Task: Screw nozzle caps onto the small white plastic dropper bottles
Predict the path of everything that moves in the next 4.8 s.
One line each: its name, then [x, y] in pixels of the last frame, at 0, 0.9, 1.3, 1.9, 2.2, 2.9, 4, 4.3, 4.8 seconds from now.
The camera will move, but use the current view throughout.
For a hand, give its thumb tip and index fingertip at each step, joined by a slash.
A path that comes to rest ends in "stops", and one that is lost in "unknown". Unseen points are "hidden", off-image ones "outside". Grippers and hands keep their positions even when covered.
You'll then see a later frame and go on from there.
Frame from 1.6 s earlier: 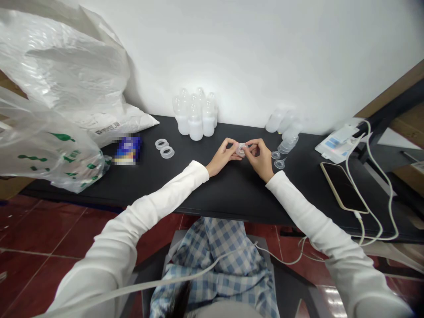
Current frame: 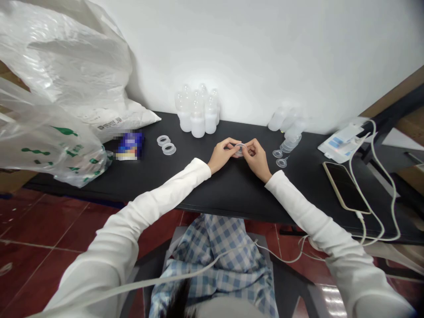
white plastic collar ring: [240, 148] [238, 148] [239, 149] [239, 148] [236, 149] [283, 134] [247, 142] stops
clear silicone nozzle tip: [241, 147] [240, 147] [240, 149] [241, 148] [240, 147] [290, 138] [255, 143] [252, 146] [251, 145]
small white plastic bottle: [276, 120] [276, 120] [276, 120] [276, 120] [276, 120] [276, 118] [232, 143] stops
left hand: [243, 147]/[241, 144] [238, 151]/[238, 145] [239, 151]/[238, 146] [239, 148]/[236, 145] [239, 147]/[236, 144] [280, 129]/[270, 119] unknown
right hand: [240, 145]/[245, 149] [237, 148]/[243, 147] [235, 151]/[244, 149] [236, 150]/[244, 145] [239, 148]/[240, 144] [290, 132]/[292, 133] [249, 146]/[252, 140] [251, 148]/[249, 149] [251, 148]/[246, 149]

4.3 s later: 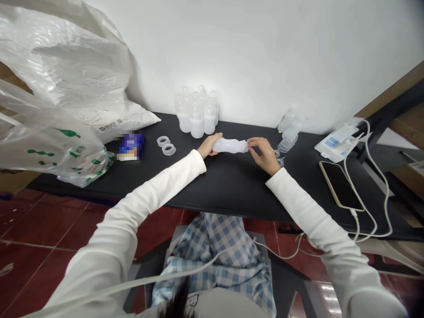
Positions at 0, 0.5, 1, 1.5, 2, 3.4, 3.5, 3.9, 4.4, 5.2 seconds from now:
white plastic collar ring: [243, 147] [243, 144] [243, 145] [245, 149] [246, 149] [234, 128] [236, 131] [244, 144] [251, 154] [255, 150]
clear silicone nozzle tip: [250, 146] [249, 145] [250, 146] [251, 148] [252, 149] [241, 125] [245, 128] [251, 143] [258, 156] [252, 142]
small white plastic bottle: [229, 146] [229, 143] [227, 144] [230, 147] [233, 145] [220, 133] [222, 135] [229, 144] [236, 153] [241, 150]
clear dome cap: [288, 140] [288, 140] [288, 140] [288, 140] [288, 140] [292, 132] [282, 132] [253, 143] [259, 156] [261, 150]
left hand: [226, 129]/[223, 142] [222, 131]/[223, 140] [222, 130]/[222, 140] [226, 133]/[228, 144] [233, 142]/[232, 138] [212, 121]/[212, 131] [215, 123]/[214, 133] [223, 132]/[221, 138] [231, 139]/[229, 147] [241, 156]/[241, 141]
right hand: [249, 148]/[247, 149] [249, 148]/[245, 150] [246, 149]/[245, 144] [246, 147]/[246, 143] [247, 146]/[248, 141] [287, 128]/[290, 123] [282, 130]/[283, 122] [253, 146]/[254, 138] [253, 152]/[253, 147] [263, 140]/[261, 147]

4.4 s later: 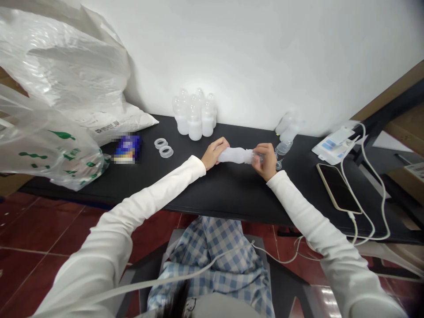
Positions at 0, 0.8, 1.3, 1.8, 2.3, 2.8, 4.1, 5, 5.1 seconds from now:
white plastic collar ring: [248, 156] [253, 152] [240, 138] [221, 122] [222, 116] stops
clear silicone nozzle tip: [255, 158] [250, 144] [247, 137] [222, 115] [223, 108] [221, 105] stops
small white plastic bottle: [233, 155] [239, 152] [228, 140] [220, 132] [221, 123] stops
clear dome cap: [256, 158] [259, 152] [247, 137] [222, 115] [223, 108] [221, 104] stops
white plastic collar ring: [166, 151] [166, 151] [166, 151] [166, 151] [166, 151] [166, 151] [235, 142] stops
clear silicone nozzle tip: hidden hidden hidden hidden hidden hidden [261, 147] [247, 151] [248, 148]
left hand: [229, 142]/[226, 149] [239, 159]/[238, 143] [228, 146]/[226, 134] [222, 138]/[214, 129] [223, 134]/[223, 131] [214, 137]/[215, 135] [229, 134]/[232, 141] [236, 136]/[233, 140] [236, 136]/[234, 140]
right hand: [251, 154]/[251, 150] [260, 142]/[259, 149] [257, 145]/[254, 139] [255, 146]/[257, 149] [264, 148]/[267, 151] [263, 150]/[267, 151] [260, 148]/[257, 147] [248, 146]/[247, 147] [250, 144]/[248, 145]

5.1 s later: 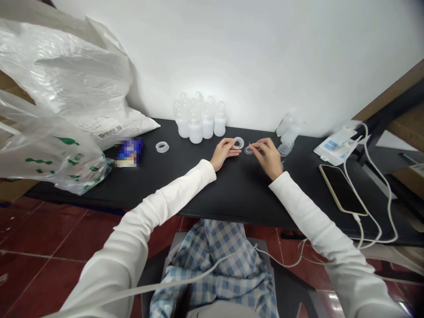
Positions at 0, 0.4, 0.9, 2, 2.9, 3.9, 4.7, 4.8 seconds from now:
white plastic collar ring: [238, 143] [245, 145] [246, 153] [242, 154] [244, 153] stops
left hand: [237, 138]/[235, 142] [243, 142]/[243, 141] [249, 149]/[245, 147] [245, 150]/[240, 150] [244, 152]/[243, 149] stops
right hand: [251, 146]/[249, 147] [251, 144]/[250, 146] [250, 145]/[252, 149] [243, 150]/[244, 153] stops

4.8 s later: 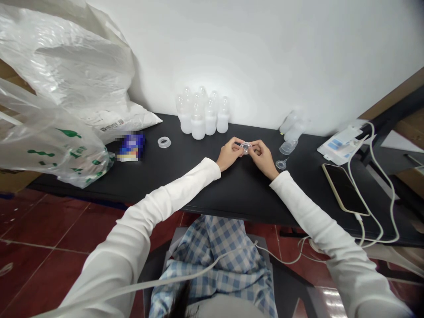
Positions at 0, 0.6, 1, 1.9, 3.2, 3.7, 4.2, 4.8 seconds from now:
white plastic collar ring: [246, 148] [246, 147] [245, 146] [245, 151] [283, 136] [284, 137] [284, 138] [263, 139]
clear silicone nozzle tip: [246, 148] [246, 147] [246, 146] [246, 150] [290, 137] [290, 138] [291, 138] [269, 139]
small white plastic bottle: [293, 130] [293, 130] [293, 130] [293, 130] [293, 130] [295, 127] [259, 135] [255, 146]
left hand: [244, 150]/[244, 145] [245, 151]/[244, 145] [244, 151]/[242, 144] [247, 148]/[242, 148] [263, 135]/[267, 127] [308, 128]/[307, 121] [262, 130]/[264, 126] [244, 138]/[244, 135]
right hand: [245, 146]/[248, 147] [244, 147]/[248, 146] [245, 147]/[248, 146] [246, 147]/[250, 150] [294, 130]/[290, 138] unknown

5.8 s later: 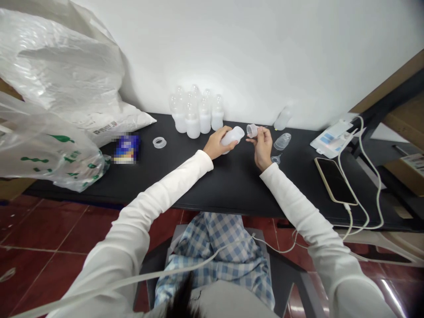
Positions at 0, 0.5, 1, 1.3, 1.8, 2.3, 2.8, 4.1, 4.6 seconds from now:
white plastic collar ring: [251, 131] [240, 139] [238, 140] [239, 143] [237, 142] [240, 147] [238, 144] stops
clear silicone nozzle tip: [257, 132] [246, 139] [245, 140] [245, 142] [245, 141] [245, 147] [245, 144] stops
right hand: [260, 126]/[255, 130] [244, 140]/[245, 136] [242, 144]/[246, 139] [242, 141]/[243, 137] [238, 149]/[240, 137] [241, 141]/[246, 154] [236, 151]/[237, 139] [264, 127]/[263, 130] [283, 127]/[286, 123]

